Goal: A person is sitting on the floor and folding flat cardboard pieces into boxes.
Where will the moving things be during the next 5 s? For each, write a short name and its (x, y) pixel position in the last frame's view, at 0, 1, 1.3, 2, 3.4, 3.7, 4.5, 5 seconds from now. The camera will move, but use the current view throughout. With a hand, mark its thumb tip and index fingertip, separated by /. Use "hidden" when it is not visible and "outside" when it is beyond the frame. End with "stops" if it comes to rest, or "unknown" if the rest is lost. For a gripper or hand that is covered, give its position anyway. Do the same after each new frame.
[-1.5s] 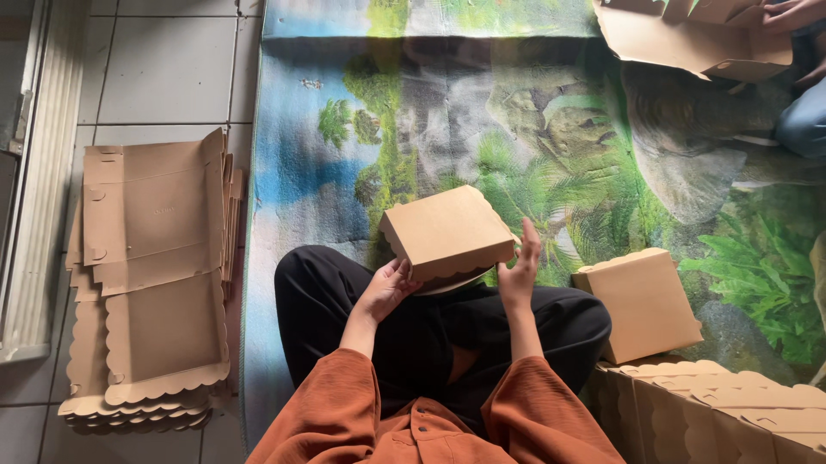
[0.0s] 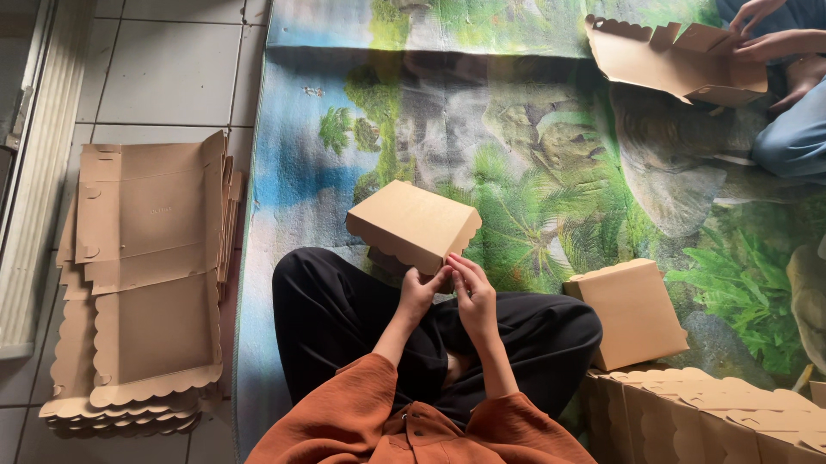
right hand: (455, 272)/(448, 258) (457, 263)/(458, 260) (458, 265)/(459, 262) (459, 267)/(459, 264) (460, 271)/(460, 269) (461, 273)/(461, 270) (460, 273)/(462, 265) (455, 283)/(454, 263)

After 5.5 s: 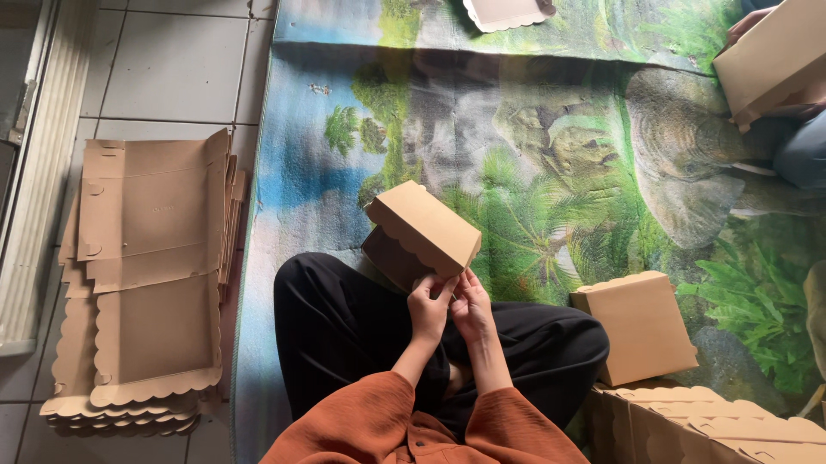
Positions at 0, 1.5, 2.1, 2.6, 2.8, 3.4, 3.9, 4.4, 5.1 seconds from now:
folded brown cardboard box: (421, 235) (448, 234) (450, 224) (451, 221) (450, 224) (449, 231) stops
left hand: (454, 277)/(447, 283) (415, 250)/(399, 244) (414, 241)/(395, 236) (419, 247)/(396, 237) (419, 248)/(397, 240) (424, 260)/(405, 259) (416, 260)/(398, 256) (413, 257)/(397, 244) (410, 257)/(412, 254)
right hand: (462, 273)/(461, 262) (458, 292)/(505, 247) (460, 283)/(500, 233) (467, 265)/(500, 229) (468, 268)/(500, 229) (476, 269)/(501, 239) (466, 288)/(506, 241) (456, 280)/(484, 241) (494, 260)/(496, 252)

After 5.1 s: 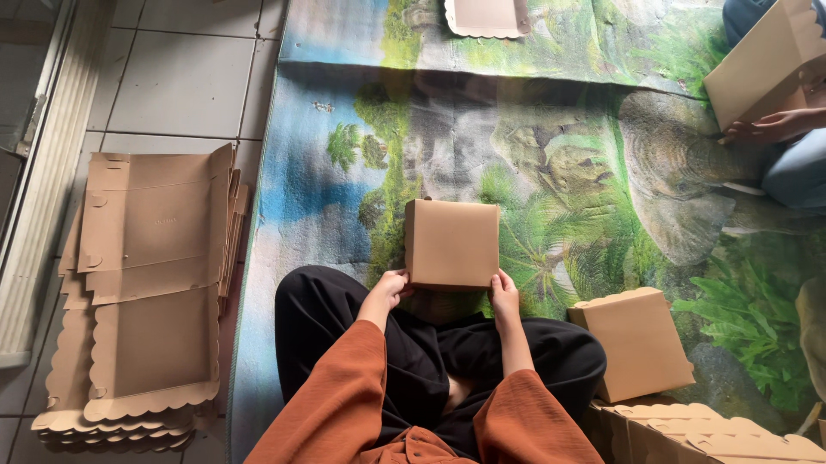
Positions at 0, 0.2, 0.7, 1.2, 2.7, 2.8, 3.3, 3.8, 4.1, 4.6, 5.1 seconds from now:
folded brown cardboard box: (453, 245) (453, 243) (454, 245) (456, 241) (460, 231) (461, 233) (477, 253) (474, 253) (473, 252) (476, 250) (447, 224)
left hand: (411, 269)/(413, 266) (409, 269)/(408, 264) (404, 268)/(394, 258) (412, 284)/(414, 246) (412, 233)/(422, 236) (413, 237)/(414, 234) (436, 258)/(421, 241) (437, 254)/(423, 241) (431, 248)/(419, 240) (432, 243)/(423, 240) (403, 233)/(409, 248)
right hand: (494, 273)/(496, 266) (497, 272)/(498, 268) (499, 276)/(514, 263) (479, 292)/(495, 261) (491, 285)/(504, 272) (492, 285)/(505, 274) (532, 244)/(535, 234) (526, 250)/(533, 241) (523, 248)/(530, 241) (520, 242)/(533, 227) (494, 271)/(516, 255)

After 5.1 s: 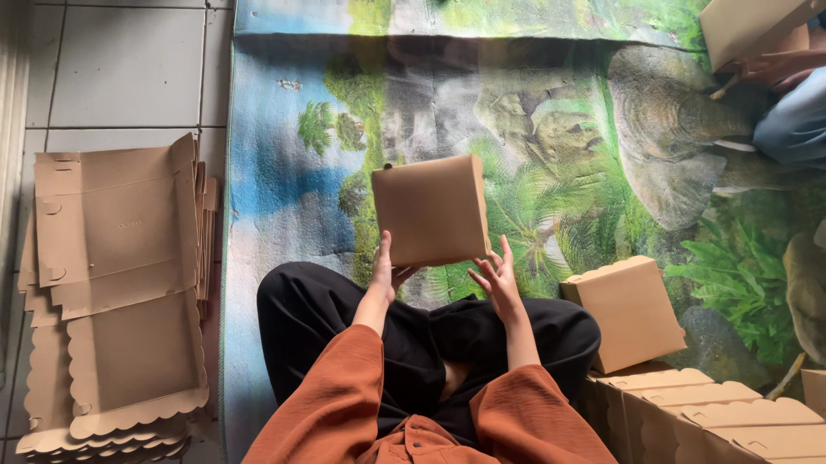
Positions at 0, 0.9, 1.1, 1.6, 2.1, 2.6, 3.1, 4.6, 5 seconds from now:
folded brown cardboard box: (431, 211) (454, 215) (454, 218) (453, 218) (456, 217) (459, 216) (663, 263) (684, 314) (685, 328)
left hand: (384, 225)/(393, 238) (426, 256)/(405, 242) (426, 256)/(405, 244) (425, 243)/(405, 243) (420, 245)/(405, 240) (419, 242)/(405, 233) (418, 251)/(415, 246) (420, 254)/(421, 248) (420, 255)/(420, 250)
right hand: (482, 259)/(505, 238) (482, 256)/(498, 233) (472, 265)/(496, 232) (474, 266)/(495, 233) (497, 248)/(508, 245) (496, 253)/(491, 255) (656, 299)/(654, 318) (597, 278)/(596, 262) (603, 287)/(605, 271)

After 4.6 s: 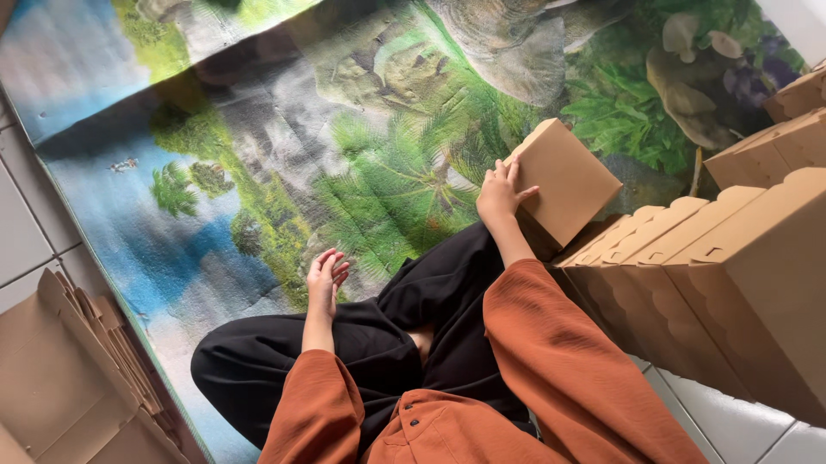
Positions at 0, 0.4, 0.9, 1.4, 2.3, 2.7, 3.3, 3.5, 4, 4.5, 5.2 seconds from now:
folded brown cardboard box: (563, 183) (568, 194) (564, 196) (543, 198) stops
flat scalloped cardboard box blank: (45, 412) (45, 412) (45, 412) (45, 412) (45, 412) outside outside outside (52, 342) (278, 231) (303, 185)
left hand: (333, 256)/(333, 250) (333, 258)/(333, 252) (331, 259)/(331, 252) (327, 259)/(326, 252) outside outside outside outside (117, 378)/(104, 366) (206, 321)/(211, 308) (196, 270)/(215, 265)
right hand: (492, 189)/(485, 175) (498, 195)/(496, 179) (488, 207)/(499, 178) (405, 232)/(399, 209) (379, 269)/(368, 251) (383, 271)/(374, 252) (385, 268)/(376, 250) (384, 268)/(375, 250) (377, 258)/(370, 247) (439, 167)/(427, 187) (406, 207)/(417, 199)

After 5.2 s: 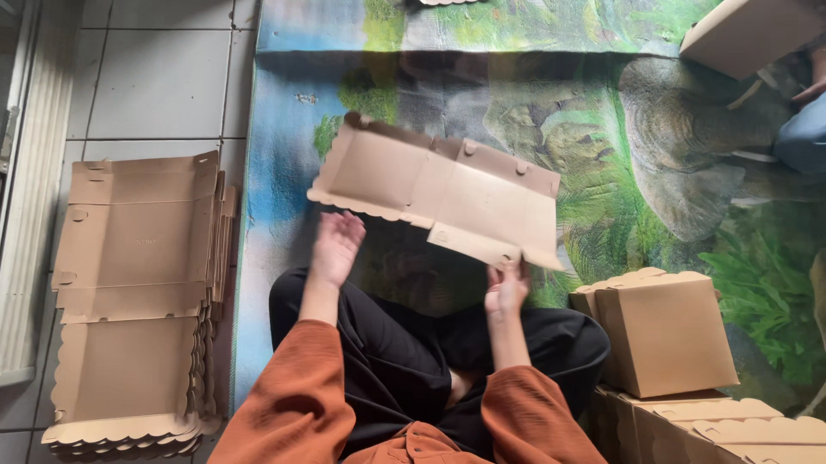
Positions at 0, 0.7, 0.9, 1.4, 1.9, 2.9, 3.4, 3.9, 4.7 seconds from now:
flat scalloped cardboard box blank: (439, 191) (409, 175) (409, 174) (423, 170) (440, 180) stops
left hand: (326, 211)/(341, 216) (399, 256)/(395, 252) (397, 255)/(396, 251) (400, 241)/(394, 229) (381, 246)/(383, 242) (413, 294)/(415, 267) (413, 294)/(415, 270) (414, 298)/(417, 268) (413, 274)/(405, 262)
right hand: (511, 257)/(524, 256) (502, 261)/(503, 253) (520, 236)/(544, 221) (523, 245)/(524, 240) (489, 297)/(478, 265) (475, 294)/(468, 268) (483, 287)/(475, 263) (470, 292)/(473, 262) (494, 277)/(500, 261)

